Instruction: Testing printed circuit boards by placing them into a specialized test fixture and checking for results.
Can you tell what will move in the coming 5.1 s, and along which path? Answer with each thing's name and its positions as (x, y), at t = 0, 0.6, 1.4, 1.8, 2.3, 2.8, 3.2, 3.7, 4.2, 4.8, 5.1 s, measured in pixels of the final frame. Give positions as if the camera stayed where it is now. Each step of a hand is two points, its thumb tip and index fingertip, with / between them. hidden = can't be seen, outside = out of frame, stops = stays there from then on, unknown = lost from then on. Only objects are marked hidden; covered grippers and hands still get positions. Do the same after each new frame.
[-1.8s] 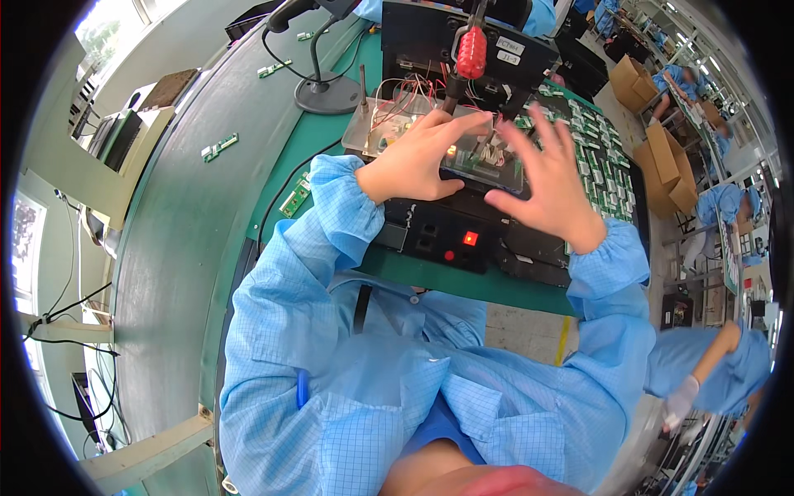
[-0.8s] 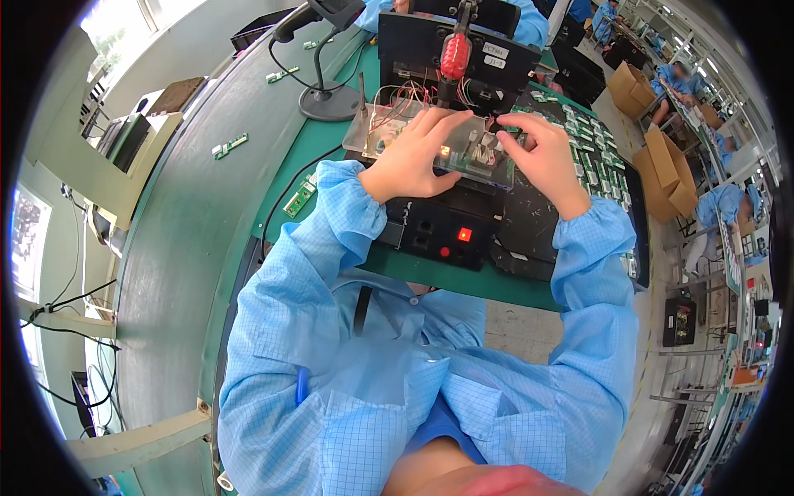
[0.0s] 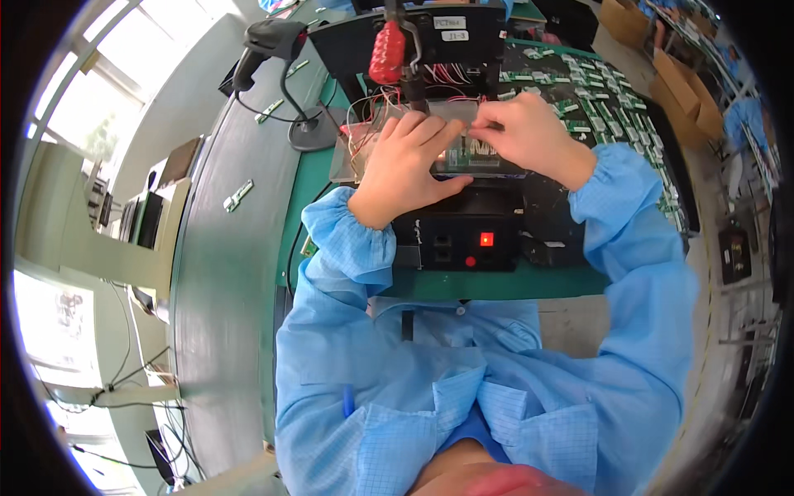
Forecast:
red toggle clamp handle: (388, 52) (388, 52) (388, 52) (388, 52) (388, 52) (388, 52) (388, 52) (388, 52) (388, 52) (414, 58) (367, 16)
clear acrylic fixture press plate: (434, 146) (434, 146) (434, 146) (434, 146) (434, 146) (434, 146) (434, 146) (434, 146) (434, 146) (434, 146) (402, 157)
left hand: (460, 176)/(461, 125) (460, 177)/(457, 118) (464, 182)/(453, 131) (492, 209)/(479, 168) (497, 179)/(500, 140) (527, 180)/(505, 139) (524, 180)/(520, 158) (537, 184)/(516, 157) (532, 181)/(515, 157) (523, 221)/(509, 197) (500, 253)/(495, 243)
right hand: (473, 131)/(480, 124) (470, 125)/(479, 119) (471, 134)/(481, 127) (446, 131)/(450, 118) (458, 128)/(467, 117) (460, 126)/(471, 115) (467, 134)/(478, 126) (471, 135)/(482, 127) (470, 137)/(479, 127) (444, 113)/(447, 73) outside

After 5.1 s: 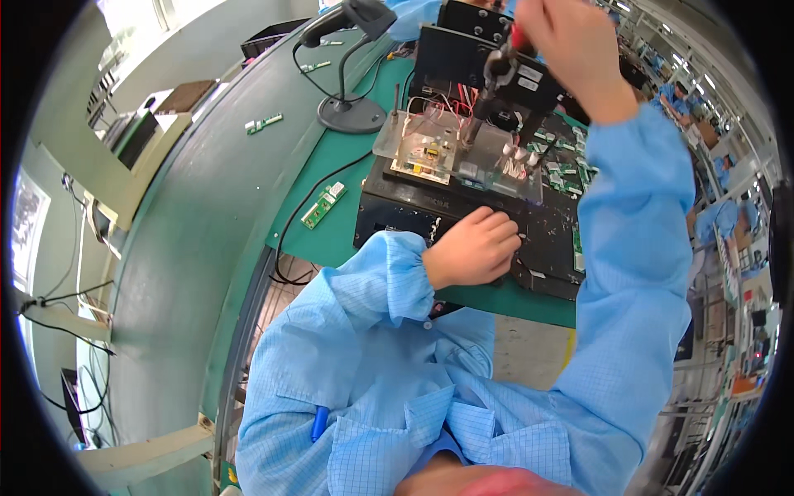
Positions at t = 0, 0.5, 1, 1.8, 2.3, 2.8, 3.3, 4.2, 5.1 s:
red toggle clamp handle: (521, 31) (521, 11) outside outside outside outside hidden hidden hidden
clear acrylic fixture press plate: (462, 149) (483, 128) stops
small green circuit board: (494, 181) (505, 176) (317, 87) (368, 70) (231, 197) (223, 184) stops
small green circuit board: (578, 248) (578, 248) (578, 248) (578, 248) (578, 248) (578, 248) (578, 248) (572, 251) (480, 181)
left hand: (513, 259)/(513, 248) (496, 180)/(490, 162) (318, 79)/(321, 81) (358, 66)/(361, 67) (223, 198)/(211, 186) (273, 302)/(274, 306) (303, 300)/(305, 301) (374, 414)/(378, 408) (324, 379)/(331, 373)
right hand: (516, 3)/outside (602, 90)/(602, 83) (561, 296)/(565, 288) (560, 286)/(561, 279) (568, 282)/(569, 276) (523, 361)/(528, 354) (543, 348)/(545, 343) (557, 275)/(554, 257) (477, 186)/(480, 173)

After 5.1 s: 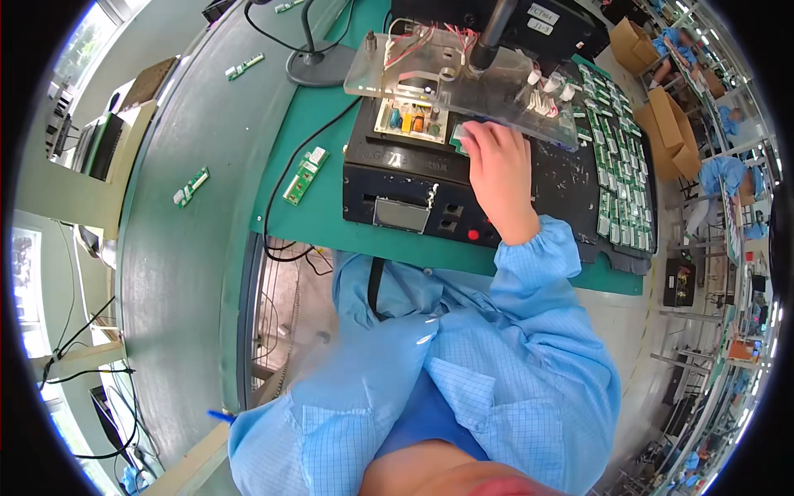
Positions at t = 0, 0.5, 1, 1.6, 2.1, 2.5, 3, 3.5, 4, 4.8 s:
clear acrylic fixture press plate: (465, 81) (465, 81) (484, 117) (463, 108) stops
small green circuit board: (471, 139) (479, 134) (497, 134) stops
left hand: (333, 350)/(339, 342) outside (546, 36)/(565, 39) (474, 169)/(519, 113) (464, 151)/(518, 98) (468, 156)/(520, 94) (462, 157)/(514, 94) (467, 154)/(511, 91) (466, 150)/(525, 88) (474, 153)/(525, 96)
right hand: (469, 141)/(471, 126) (469, 154)/(470, 134) (542, 282)/(541, 273) (547, 155)/(595, 102) (503, 159)/(519, 98) (497, 156)/(526, 97) (488, 153)/(520, 99) (491, 155)/(520, 102) (504, 151)/(527, 97) (502, 156)/(530, 98)

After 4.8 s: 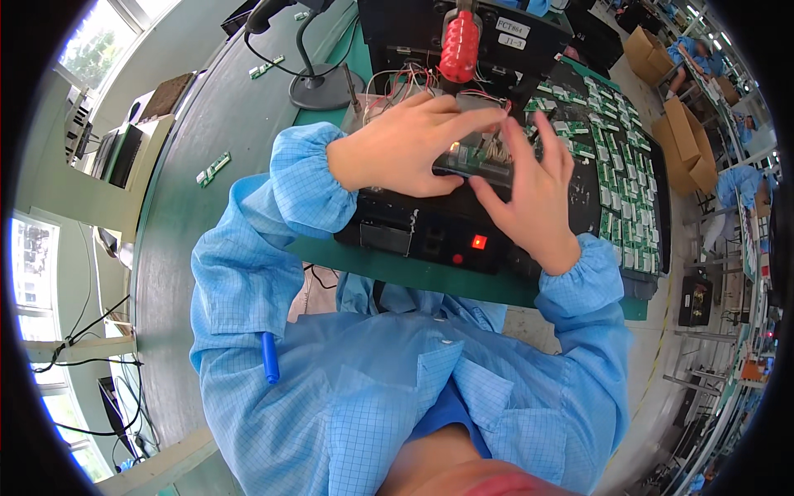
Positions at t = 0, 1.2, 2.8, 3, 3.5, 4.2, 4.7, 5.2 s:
left hand: (454, 177)/(502, 116) (445, 172)/(504, 112) (473, 138)/(497, 108) (474, 135)/(476, 127) (468, 127)/(471, 118) (472, 129)/(475, 123) stops
right hand: (485, 178)/(511, 118) (465, 192)/(502, 115) (502, 147)/(506, 141) (499, 143)/(503, 135) (492, 141)/(498, 137) stops

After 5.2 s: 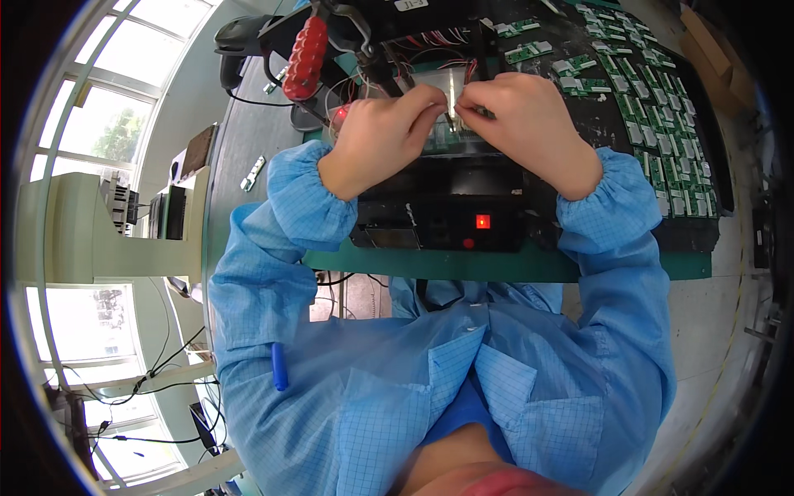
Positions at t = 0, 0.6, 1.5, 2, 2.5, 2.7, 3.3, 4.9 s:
red toggle clamp handle: (305, 58) (282, 48) hidden hidden (353, 79) stops
clear acrylic fixture press plate: (419, 117) (419, 117) (421, 115) (423, 114) (423, 114) (423, 114) (423, 114) (380, 170)
small green circuit board: (453, 134) (453, 134) (453, 134) (494, 163) (247, 239) (292, 73) (284, 119) hidden
small green circuit board: hidden hidden hidden hidden (671, 239) (671, 239) (671, 239) (467, 175)
left hand: (438, 110)/(438, 101) (306, 183)/(312, 170) (395, 206)/(397, 194) (493, 172)/(475, 142) (263, 226)/(257, 223) (285, 73)/(292, 66) (266, 123)/(282, 115) outside
right hand: (465, 112)/(472, 106) (393, 101)/(411, 64) unknown

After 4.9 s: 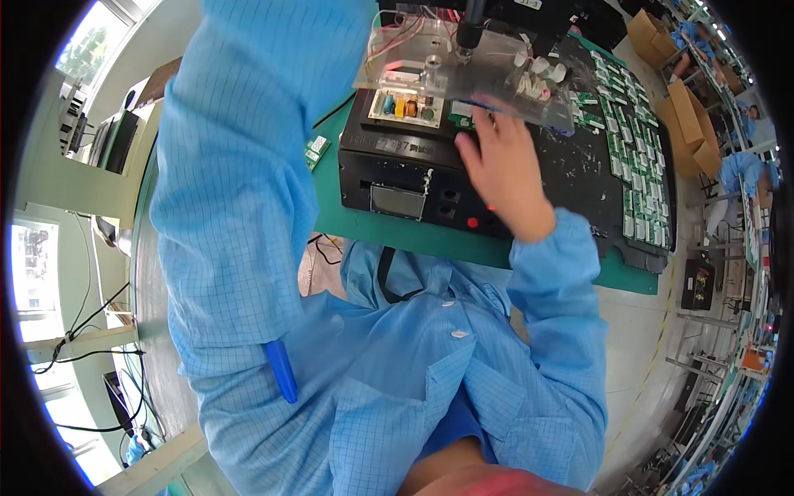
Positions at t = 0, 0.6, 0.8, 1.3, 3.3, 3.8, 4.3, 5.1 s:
clear acrylic fixture press plate: (457, 72) (461, 96) (461, 96) (461, 96) hidden hidden hidden (468, 100)
small green circuit board: (481, 115) (503, 121) (503, 121) (503, 121) (493, 119) stops
left hand: outside (483, 102)/(499, 37) (486, 136)/(532, 80) (463, 138)/(515, 75) unknown
right hand: (463, 144)/(470, 115) (530, 141)/(530, 117) (531, 119)/(557, 71) (496, 142)/(522, 74) (499, 161)/(507, 131) (468, 161)/(484, 117) (533, 223)/(525, 216) (552, 221)/(543, 217)

